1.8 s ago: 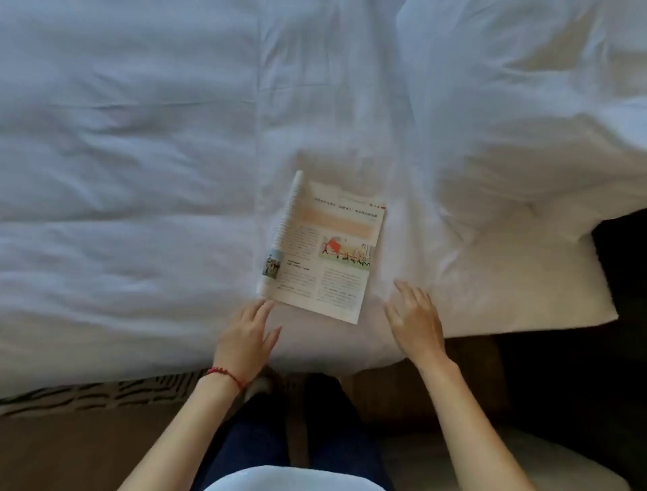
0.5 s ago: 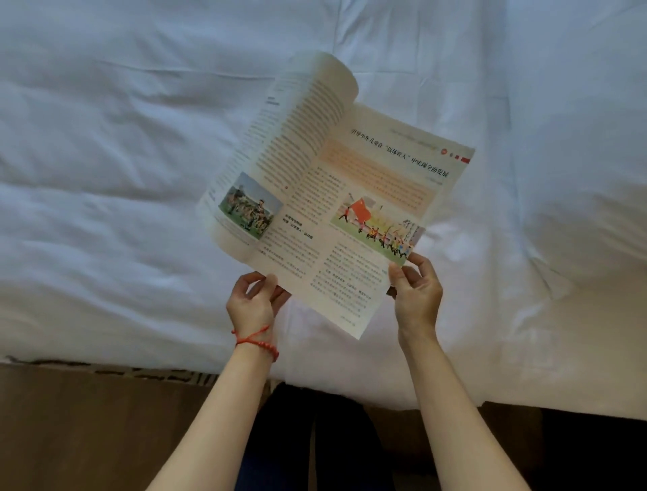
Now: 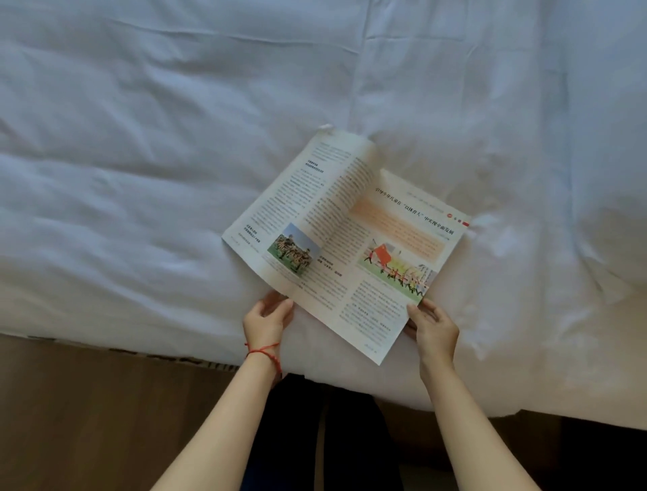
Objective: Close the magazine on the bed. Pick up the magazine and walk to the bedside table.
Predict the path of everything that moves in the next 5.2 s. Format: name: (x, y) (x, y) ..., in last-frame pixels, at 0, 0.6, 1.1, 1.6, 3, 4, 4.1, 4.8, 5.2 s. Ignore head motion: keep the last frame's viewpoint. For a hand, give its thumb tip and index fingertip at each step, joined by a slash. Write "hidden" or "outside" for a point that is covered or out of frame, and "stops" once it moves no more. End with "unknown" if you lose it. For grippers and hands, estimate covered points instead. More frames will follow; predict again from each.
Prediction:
magazine with red Chinese title: (349, 241) (341, 237) (376, 258) (376, 257) (376, 257) (341, 298) (331, 302) (224, 401) outside
left hand: (289, 299)/(281, 289) (228, 232)/(225, 227) (348, 320)/(352, 321) (355, 299)/(345, 269) (367, 238)/(361, 208) (276, 277)/(280, 255) (260, 283)/(263, 261) (142, 427)/(115, 400) outside
right hand: (408, 304)/(413, 295) (398, 314)/(402, 306) (426, 322)/(423, 319) (361, 277)/(371, 249) (360, 313)/(369, 286) (391, 299)/(398, 282) (388, 301)/(396, 281) (262, 357)/(251, 315) (3, 479)/outside

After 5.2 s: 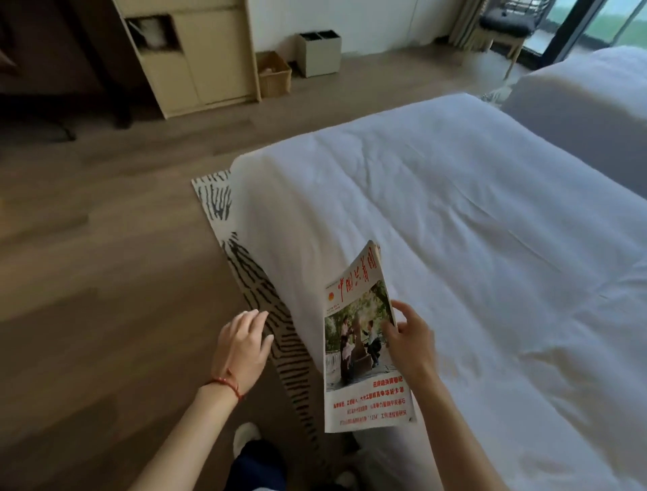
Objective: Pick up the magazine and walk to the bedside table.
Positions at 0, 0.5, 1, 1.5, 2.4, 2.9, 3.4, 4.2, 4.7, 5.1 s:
magazine with red Chinese title: (362, 342) (236, 273) (185, 202) (164, 136) (167, 77) (208, 62) (248, 52) (332, 34) (376, 23) (407, 22)
left hand: (271, 335)/(263, 325) (123, 311)/(116, 296) (85, 233)/(82, 237) (73, 147)/(72, 154) (101, 65)/(100, 73) (165, 42)/(165, 51) (226, 20)/(227, 36) (314, 11)/(314, 20) (364, 2)/(360, 16) (393, 7)/(390, 17)
right hand: (382, 317)/(385, 299) (245, 251)/(239, 234) (190, 181)/(188, 171) (167, 120)/(165, 112) (174, 63)/(179, 59) (216, 50)/(223, 48) (255, 43)/(263, 42) (339, 26)/(348, 25) (383, 16)/(391, 15) (415, 15)/(420, 16)

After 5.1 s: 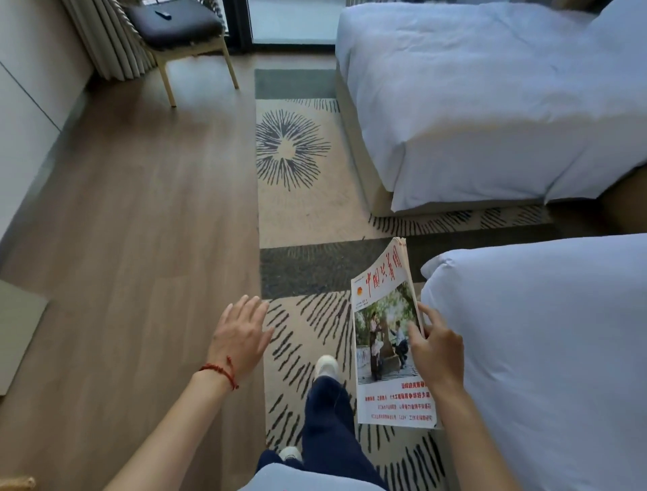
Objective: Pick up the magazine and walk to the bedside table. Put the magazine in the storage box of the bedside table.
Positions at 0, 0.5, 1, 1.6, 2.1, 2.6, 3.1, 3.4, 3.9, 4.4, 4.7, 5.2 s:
magazine with red Chinese title: (388, 337) (415, 212) (438, 150) (501, 138) (571, 143) (637, 127) outside outside outside outside outside outside
left hand: (275, 319)/(259, 318) (331, 193)/(317, 196) (375, 127)/(366, 129) (447, 116)/(453, 109) (522, 114)/(530, 108) (592, 97)/(598, 94) outside outside outside outside outside outside
right hand: (409, 321)/(412, 303) (431, 199)/(434, 189) (453, 141)/(458, 137) (518, 133)/(527, 134) (589, 141)/(601, 145) outside outside outside outside outside outside outside

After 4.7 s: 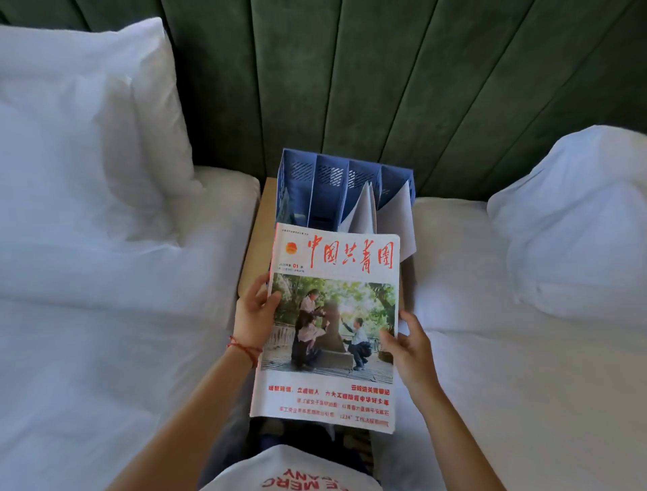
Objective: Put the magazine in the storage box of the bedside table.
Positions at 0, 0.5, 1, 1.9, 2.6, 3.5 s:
magazine with red Chinese title: (331, 326) (316, 327) (344, 318) (335, 223) (320, 211) (323, 223)
left hand: (278, 293)/(281, 277) (287, 275)/(296, 259) (301, 265)/(325, 248) (265, 216)/(265, 210) (248, 208)/(249, 205) (255, 214)/(254, 212)
right hand: (376, 330)/(385, 313) (385, 266)/(388, 241) (390, 257)/(382, 249) (364, 188)/(365, 184) (340, 186)/(345, 184) (336, 205)/(344, 199)

